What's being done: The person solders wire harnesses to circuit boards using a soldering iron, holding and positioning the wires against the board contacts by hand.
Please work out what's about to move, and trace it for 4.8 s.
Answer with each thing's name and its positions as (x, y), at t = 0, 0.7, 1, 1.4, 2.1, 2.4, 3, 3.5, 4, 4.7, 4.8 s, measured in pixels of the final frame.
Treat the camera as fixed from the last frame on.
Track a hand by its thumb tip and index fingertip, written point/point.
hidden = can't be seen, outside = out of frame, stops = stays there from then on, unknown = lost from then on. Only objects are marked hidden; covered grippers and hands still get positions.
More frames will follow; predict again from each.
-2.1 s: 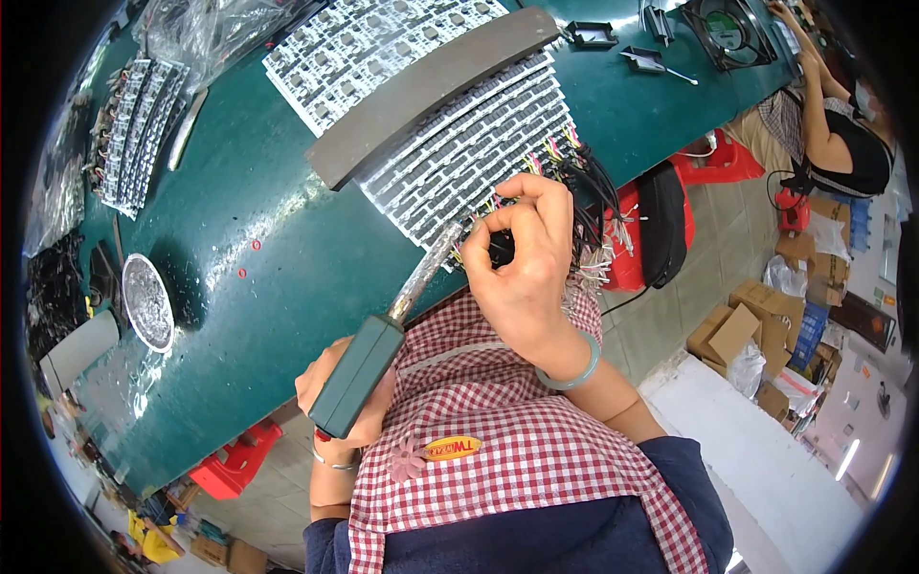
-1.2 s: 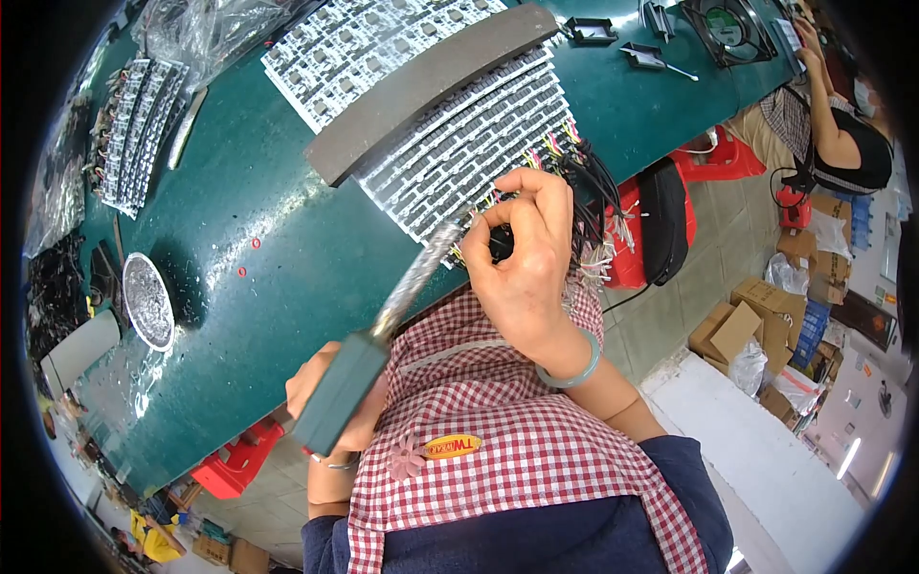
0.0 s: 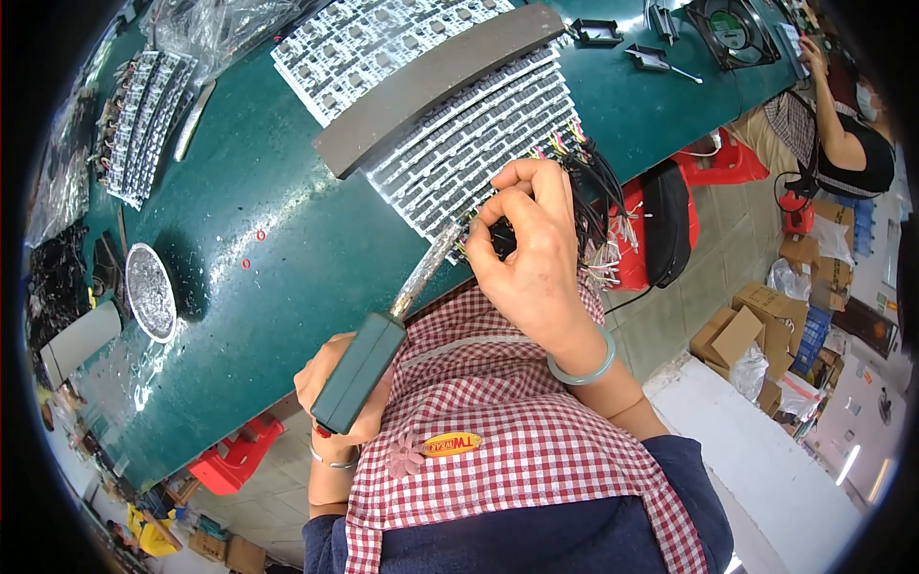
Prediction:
green soldering gun: (375, 342) (226, 422) (171, 399) (192, 382) (208, 374) (253, 381) (353, 360) (367, 359) (379, 353) (357, 366) (359, 363)
black wire harness: hidden hidden hidden outside outside (512, 67) (521, 245) (504, 248) stops
left hand: (380, 370)/(374, 349) (245, 425)/(236, 398) (197, 397)/(194, 392) (235, 378)/(197, 366) (251, 376)/(207, 364) (297, 384)/(251, 367) (378, 385)/(357, 362) (383, 384)/(370, 362) (386, 383)/(378, 365) (377, 386)/(359, 363) (378, 385)/(362, 363)
right hand: (485, 227)/(495, 226) (488, 224)/(497, 226) (489, 220)/(498, 223) outside outside (478, 68)/(479, 50) (488, 232)/(498, 229) (474, 235)/(488, 230) stops

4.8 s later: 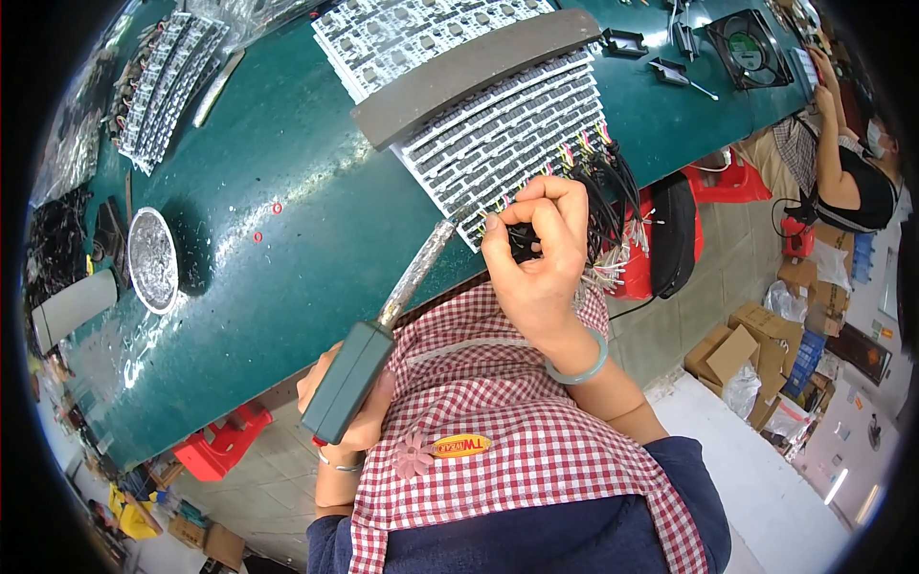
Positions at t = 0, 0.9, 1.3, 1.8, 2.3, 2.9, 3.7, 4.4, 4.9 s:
green soldering gun: (365, 350) (385, 348) (382, 352) (358, 358) (372, 344) (368, 343) (364, 341) (379, 339) (340, 361)

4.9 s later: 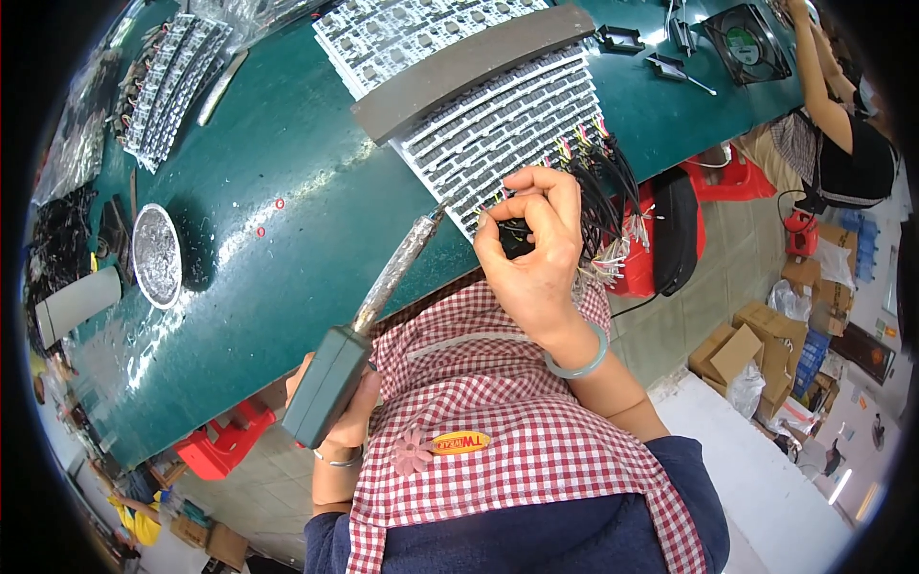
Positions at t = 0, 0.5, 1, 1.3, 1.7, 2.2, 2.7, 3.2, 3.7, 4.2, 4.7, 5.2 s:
green soldering gun: (340, 356) (362, 344) (372, 344) (380, 345) (359, 356) (224, 397) (368, 341) (371, 341) (164, 411) (216, 326) hidden hidden
black wire harness: (514, 237) (511, 239) (506, 243) (503, 244) (500, 244) (502, 243) (500, 242) (496, 242) (492, 241) (509, 230) hidden hidden
left hand: (370, 375)/(355, 353) (382, 371)/(365, 345) (386, 370)/(374, 348) (385, 372)/(376, 352) (372, 377)/(360, 364) (273, 397)/(235, 375) (383, 369)/(370, 347) (384, 368)/(372, 353) (196, 407)/(179, 399) (266, 340)/(218, 311) (113, 326)/(86, 314) (221, 128)/(222, 127)

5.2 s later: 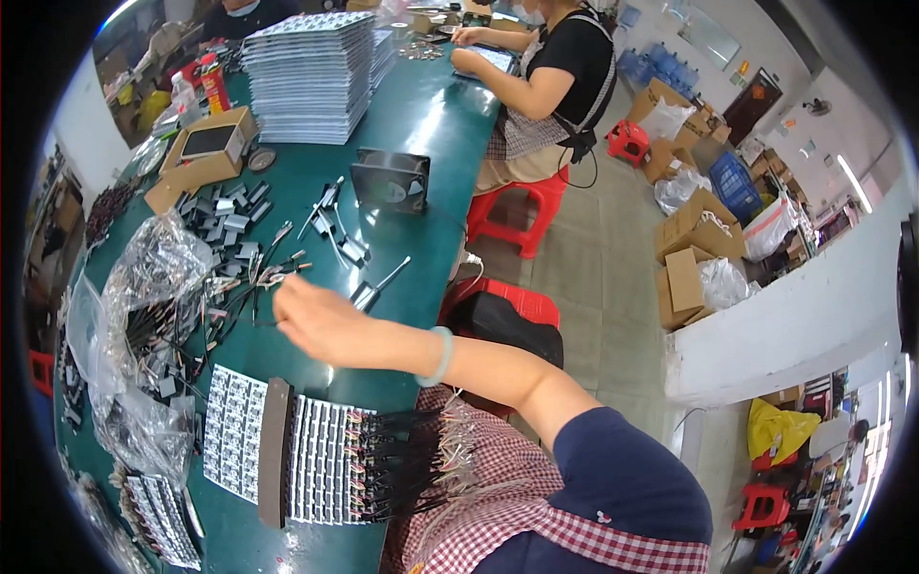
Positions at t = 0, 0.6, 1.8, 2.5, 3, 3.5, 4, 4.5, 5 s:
green soldering gun: hidden outside (340, 522) (355, 514) (355, 508) (357, 524) (349, 522) (354, 520) (358, 517)
black wire harness: (270, 321) (348, 363) (386, 400) stops
left hand: (218, 544)/(218, 542) outside (370, 534)/(348, 528) (380, 530)/(359, 519) (375, 525)/(358, 515) (381, 533)/(363, 524) stops
right hand: (288, 330)/(288, 317) (359, 362)/(352, 345) (363, 405)/(368, 401) (360, 403)/(364, 401) (362, 403)/(364, 401) (361, 403)/(363, 400) (360, 401)/(362, 396) (360, 406)/(366, 404) (362, 410)/(363, 407)

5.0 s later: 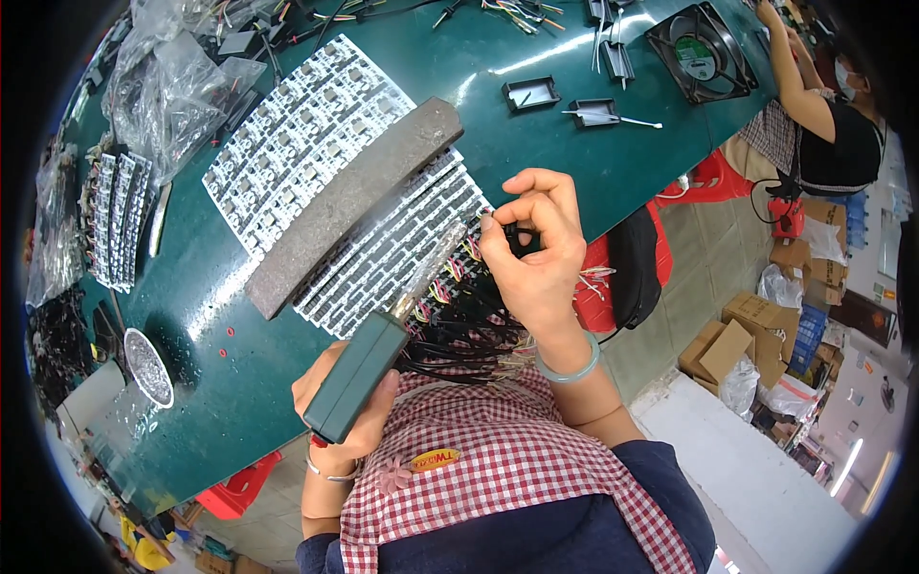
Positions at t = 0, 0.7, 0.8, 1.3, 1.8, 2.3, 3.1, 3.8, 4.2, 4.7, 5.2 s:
green soldering gun: (375, 343) (381, 346) (370, 358) (371, 350) (383, 347) (365, 354) (376, 348) (242, 409) (366, 343) (377, 336) (366, 339)
left hand: (388, 378)/(376, 353) (390, 379)/(381, 359) (386, 382)/(376, 362) (386, 378)/(373, 353) (389, 379)/(381, 358) (382, 383)/(366, 355) (380, 381)/(375, 363) (299, 428)/(248, 385) (384, 380)/(366, 352) stops

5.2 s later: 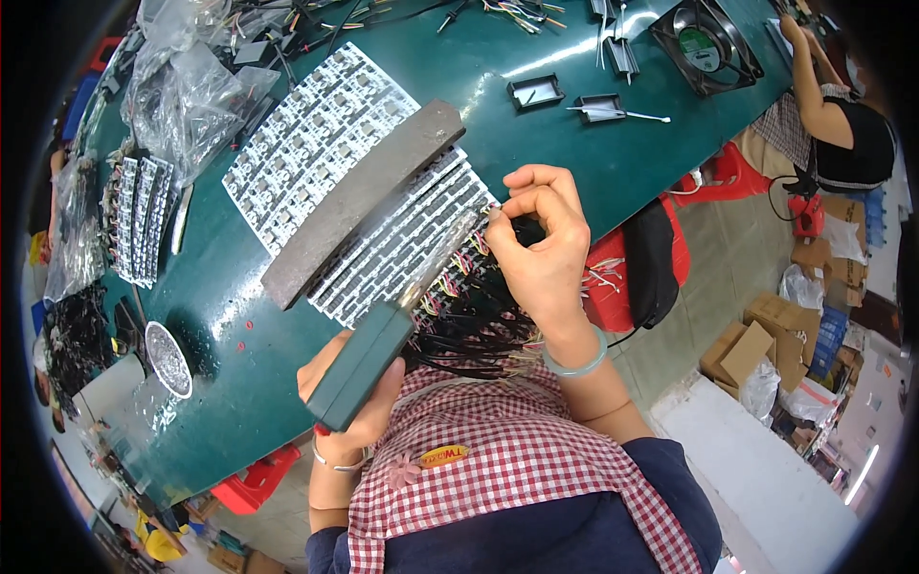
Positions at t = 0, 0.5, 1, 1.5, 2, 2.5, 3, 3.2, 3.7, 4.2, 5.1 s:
green soldering gun: (379, 333) (342, 348) (359, 349) (365, 346) (382, 345) (390, 342) (383, 344) (205, 480) (189, 429) (206, 412) (310, 383)
black wire harness: hidden hidden hidden hidden hidden hidden hidden hidden (418, 9) (343, 42) (514, 256)
left hand: (394, 368)/(384, 351) (375, 376)/(354, 345) (387, 375)/(368, 352) (387, 377)/(371, 352) (393, 372)/(381, 350) (391, 378)/(382, 357) (383, 386)/(374, 370) (247, 455)/(227, 431) (226, 420)/(208, 414) (243, 410)/(213, 403) (346, 402)/(319, 373)
right hand: (499, 216)/(510, 216) (502, 219)/(506, 215) (497, 226)/(497, 224) (502, 226)/(509, 221) (493, 224)/(502, 222) (496, 225)/(503, 221) (494, 225)/(501, 221) (495, 223)/(502, 218) (502, 46)/(508, 43) (369, 33)/(370, 22) (494, 246)/(502, 236)

